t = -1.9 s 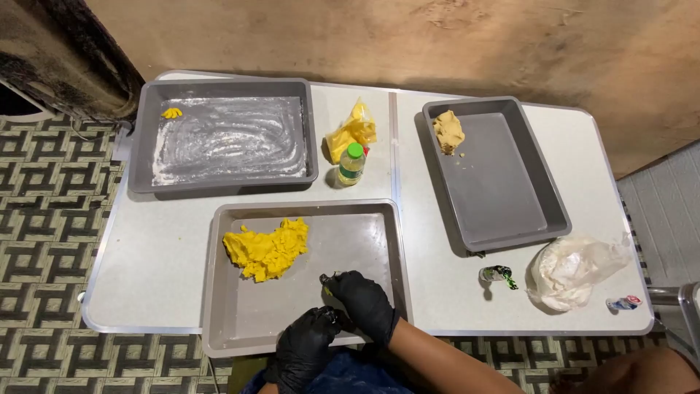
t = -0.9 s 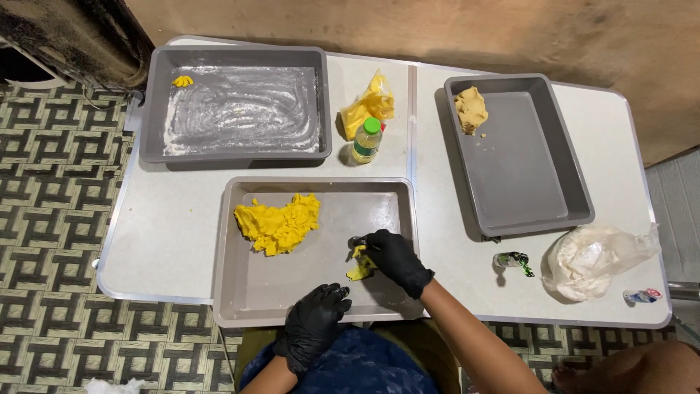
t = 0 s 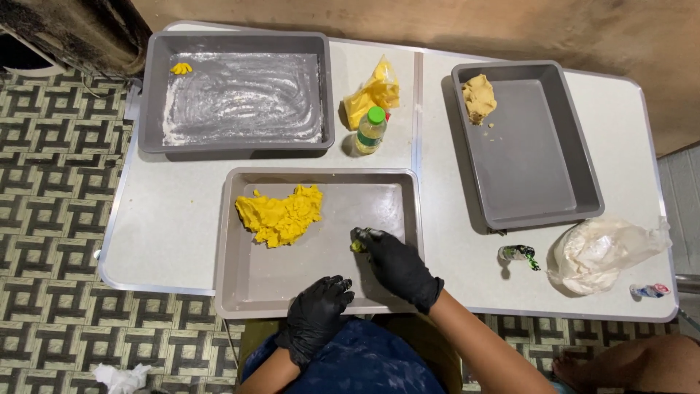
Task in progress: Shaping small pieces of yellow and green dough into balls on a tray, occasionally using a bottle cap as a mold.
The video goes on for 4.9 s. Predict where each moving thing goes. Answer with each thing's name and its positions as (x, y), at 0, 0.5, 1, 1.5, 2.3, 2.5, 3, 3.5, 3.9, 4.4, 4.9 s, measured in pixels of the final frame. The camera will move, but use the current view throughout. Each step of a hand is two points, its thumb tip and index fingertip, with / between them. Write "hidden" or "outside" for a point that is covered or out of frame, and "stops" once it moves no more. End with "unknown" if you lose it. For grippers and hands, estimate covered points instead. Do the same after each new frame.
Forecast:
small yellow-green dough lump: (359, 245) (348, 262) (350, 244) (368, 251) (361, 248) (362, 246) (362, 241) (372, 245) (381, 248) (372, 246) (341, 257)
left hand: (341, 311)/(353, 293) (339, 309)/(352, 293) (343, 306)/(349, 295) (340, 305)/(349, 293) (341, 307)/(349, 296) (340, 308)/(348, 295) (337, 304)/(349, 293) (340, 304)/(345, 299) (343, 305)/(348, 294) (342, 307)/(346, 293) (343, 295)/(357, 289)
right hand: (377, 256)/(356, 231) (362, 261)/(348, 249) (347, 248)/(341, 241) (381, 236)/(370, 222) (370, 259)/(362, 244) (355, 247)/(365, 241) (373, 262)/(351, 241) (336, 268)/(337, 245) (374, 227)/(359, 223) (378, 249)/(369, 216) (347, 280)/(338, 244)

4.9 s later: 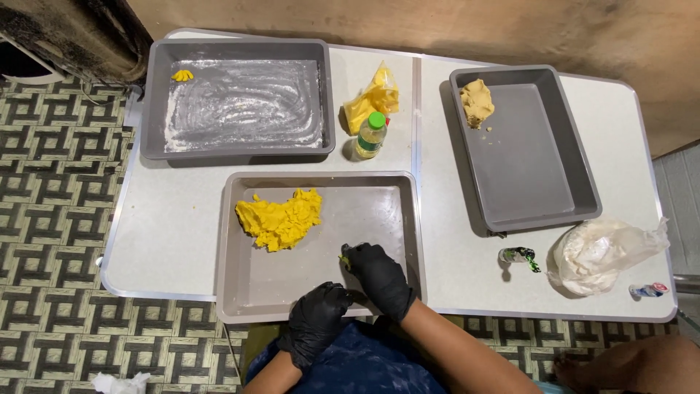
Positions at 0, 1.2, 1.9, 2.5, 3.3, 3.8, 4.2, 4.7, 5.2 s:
small yellow-green dough lump: (346, 262) (365, 258) (365, 258) (365, 258) (365, 258) (365, 258) (363, 259) (362, 253) (363, 245)
small green food coloring bottle: (516, 256) (525, 256) (382, 264) (407, 253) (507, 252) stops
left hand: (348, 299)/(362, 293) (343, 312)/(350, 299) (347, 310)/(351, 299) (346, 305)/(352, 299) stops
right hand: (352, 284)/(343, 248) (507, 251)/(513, 243) (391, 247)/(379, 245) (402, 263)/(393, 237) (495, 270)/(539, 254) (392, 255)/(381, 237) (375, 251)/(373, 245) (371, 241)/(364, 238) (365, 236)/(359, 232)

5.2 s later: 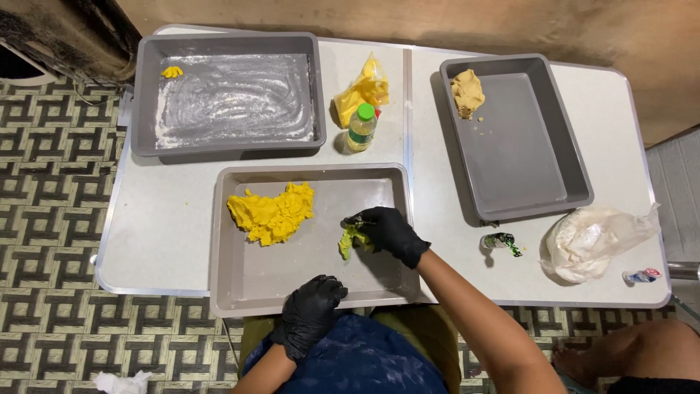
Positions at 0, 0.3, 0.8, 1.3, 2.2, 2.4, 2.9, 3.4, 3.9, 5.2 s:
small yellow-green dough lump: (354, 238) (350, 245) (350, 248) (351, 251) (356, 246) (336, 252) (357, 238) (344, 265) (350, 249) hidden
left hand: (335, 300)/(345, 289) (340, 297)/(343, 292) (338, 297)/(345, 290) (343, 299)/(346, 289) (342, 300)/(346, 291) (351, 299)/(343, 289) (338, 297)/(344, 291) (341, 297)/(342, 296) (338, 306)/(347, 294) (343, 298)/(343, 294)
right hand: (356, 228)/(350, 225) (355, 252)/(346, 229) (357, 243)/(346, 231) (354, 234)/(360, 222) (365, 225)/(365, 226) (337, 275)/(333, 236) (362, 279)/(343, 239) (342, 277)/(341, 258) (364, 259)/(346, 240) (342, 278)/(344, 278)

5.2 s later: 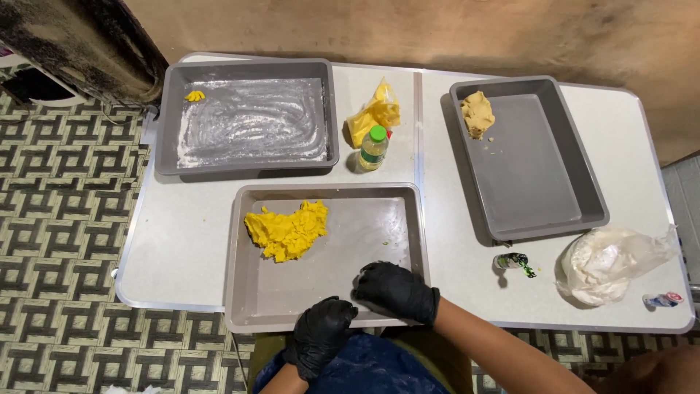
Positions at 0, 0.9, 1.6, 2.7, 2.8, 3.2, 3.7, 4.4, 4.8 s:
small yellow-green dough lump: hidden (364, 244) (368, 257) (349, 261) (351, 260) (362, 257) (352, 263) (343, 267) (362, 261)
left hand: (353, 315)/(353, 312) (349, 318)/(356, 309) (349, 310)/(354, 306) (360, 323)/(352, 308) (363, 329)/(352, 310) (355, 329)/(347, 312) (354, 327)/(349, 312) stops
right hand: (353, 296)/(355, 295) (359, 249)/(366, 229) (376, 240)/(366, 229) (344, 269)/(347, 250) (344, 267)/(349, 250) (360, 280)/(347, 273) (356, 267)/(350, 256) (341, 296)/(338, 258) (363, 265)/(354, 247)

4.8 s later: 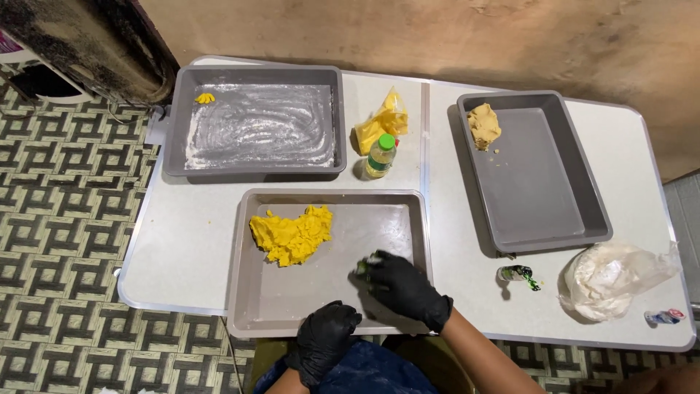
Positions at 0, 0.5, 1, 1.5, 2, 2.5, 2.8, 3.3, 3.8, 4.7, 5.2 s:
small yellow-green dough lump: (369, 268) (361, 270) (366, 265) (359, 267) (351, 263) (368, 256) (368, 266) (361, 264) (361, 262) (361, 257) (367, 259)
right hand: (369, 272)/(361, 254) (362, 272)/(361, 258) (368, 264)/(364, 244) (368, 273)/(359, 258) (345, 274)/(351, 247) (363, 277)/(358, 267) (367, 261)/(364, 238) (361, 260)/(354, 254) (338, 275)/(343, 249) (359, 266)/(360, 249) (359, 274)/(350, 264)

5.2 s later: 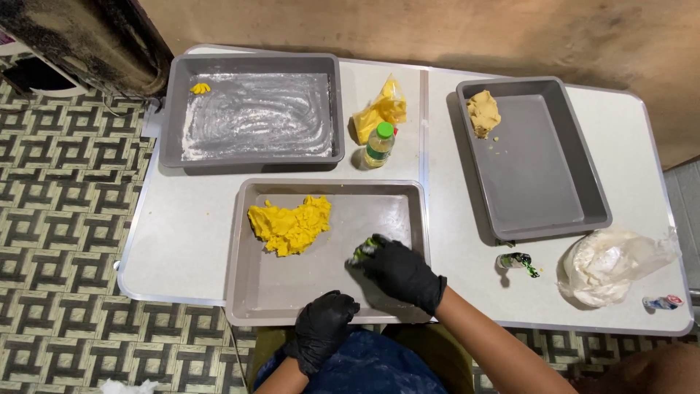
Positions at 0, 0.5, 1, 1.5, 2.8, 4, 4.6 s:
small yellow-green dough lump: (366, 248) (352, 257) (359, 250) (349, 254) (363, 250) (354, 252) (362, 256)

